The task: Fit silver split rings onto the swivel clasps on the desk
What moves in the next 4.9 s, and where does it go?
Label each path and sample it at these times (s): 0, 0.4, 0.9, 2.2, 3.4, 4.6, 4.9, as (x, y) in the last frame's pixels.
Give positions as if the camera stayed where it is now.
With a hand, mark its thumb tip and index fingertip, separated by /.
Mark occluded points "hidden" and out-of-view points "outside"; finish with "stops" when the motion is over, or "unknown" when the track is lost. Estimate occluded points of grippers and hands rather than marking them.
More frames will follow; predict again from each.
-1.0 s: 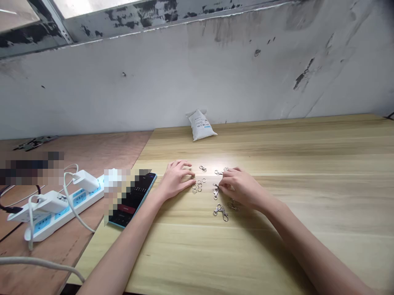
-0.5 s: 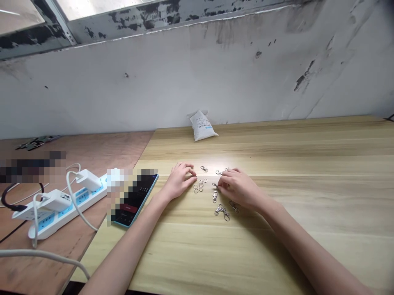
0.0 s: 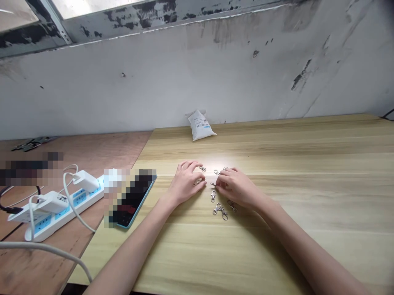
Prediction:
silver swivel clasp: (214, 185) (214, 185) (212, 185) (208, 182) (209, 179) stops
right hand: (219, 185)/(220, 189) (218, 184)/(220, 189) (218, 185)/(219, 190) (210, 181)/(207, 184) (212, 179)/(212, 180) stops

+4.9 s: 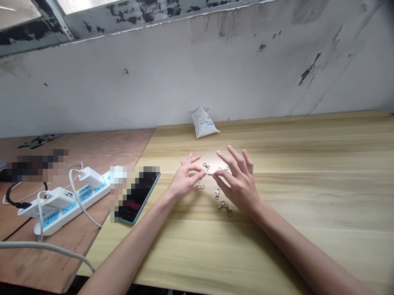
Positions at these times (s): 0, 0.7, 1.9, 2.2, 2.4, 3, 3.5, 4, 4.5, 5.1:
left hand: (207, 172)/(206, 176) (209, 180)/(206, 184) (209, 175)/(210, 175) (206, 176)/(208, 177) (205, 177)/(207, 179) (202, 177)/(203, 181) (203, 175)/(205, 177) (205, 177)/(206, 179) (207, 175)/(208, 176) (205, 177)/(206, 179)

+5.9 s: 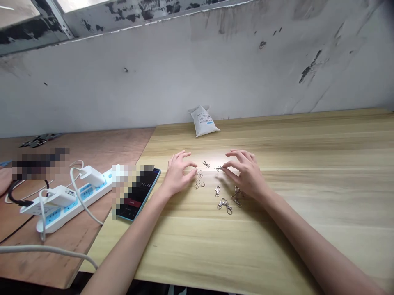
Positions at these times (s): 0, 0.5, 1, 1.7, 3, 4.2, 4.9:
silver swivel clasp: (217, 191) (214, 191) (213, 182) (214, 171) (213, 172) stops
silver split ring: (200, 174) (200, 175) (204, 174) (210, 171) (210, 173) stops
left hand: (197, 170)/(198, 169) (199, 174)/(202, 173) (203, 175)/(203, 175) (209, 174)/(211, 175) stops
right hand: (224, 167)/(224, 169) (218, 189)/(215, 192) (217, 180)/(220, 185) (218, 174)/(218, 178) (213, 176)/(215, 180) stops

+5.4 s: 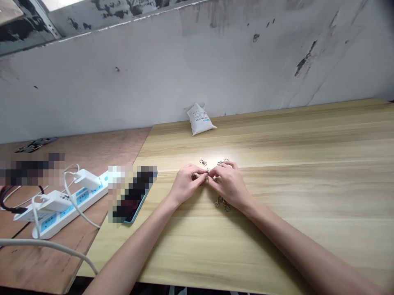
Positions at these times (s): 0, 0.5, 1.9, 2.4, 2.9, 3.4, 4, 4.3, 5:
left hand: (206, 175)/(210, 175) (203, 174)/(205, 175) (208, 175)/(209, 176) (207, 174)/(212, 172) (207, 172)/(211, 170) (204, 170)/(206, 170) (200, 172)/(200, 175) (201, 172)/(202, 175) (204, 174)/(204, 176)
right hand: (209, 175)/(211, 179) (210, 176)/(212, 180) (210, 172)/(215, 174) (210, 172)/(216, 173) (210, 170)/(215, 171) (210, 170)/(211, 170) (211, 172)/(210, 171) (210, 172)/(210, 173) (212, 172)/(211, 166)

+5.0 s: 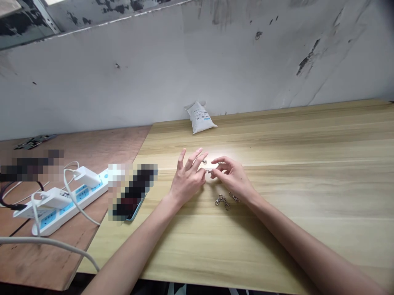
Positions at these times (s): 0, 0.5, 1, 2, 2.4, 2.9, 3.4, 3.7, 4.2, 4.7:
right hand: (212, 171)/(211, 164) (214, 170)/(212, 165) (213, 170)/(212, 164) (214, 172)/(213, 166) (215, 171)/(213, 166) (214, 173)/(208, 169) (213, 175)/(207, 172) (213, 176)/(207, 173) (213, 176)/(207, 175) (213, 170)/(210, 165)

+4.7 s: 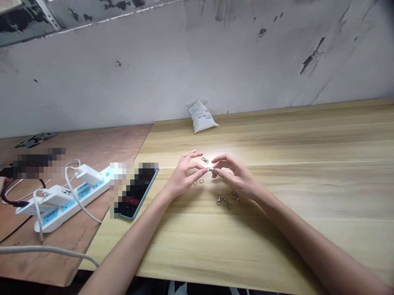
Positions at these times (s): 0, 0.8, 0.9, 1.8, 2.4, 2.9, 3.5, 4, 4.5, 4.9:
silver swivel clasp: (211, 170) (210, 171) (210, 170) (209, 172) (210, 167) (211, 168) (219, 166) stops
silver split ring: (207, 170) (207, 172) (207, 170) (206, 172) (205, 166) (204, 167) (217, 164) stops
silver split ring: hidden hidden hidden hidden (197, 177) (197, 177) (197, 177) (198, 177) (199, 169) (204, 167)
left hand: (205, 170)/(206, 172) (206, 173)/(206, 174) (205, 171)/(207, 171) (205, 170)/(205, 173) (203, 165)/(204, 164) (202, 167)/(203, 168) (197, 173)/(196, 173) (200, 175)/(199, 176) (198, 167)/(199, 167) (204, 169)/(203, 168)
right hand: (215, 169)/(212, 164) (210, 171)/(209, 175) (210, 169)/(208, 173) (212, 171)/(208, 174) (212, 168)/(207, 170) (212, 169)/(206, 173) (223, 164)/(219, 165) (228, 202)/(229, 199) (231, 193)/(227, 197) (212, 183)/(212, 183)

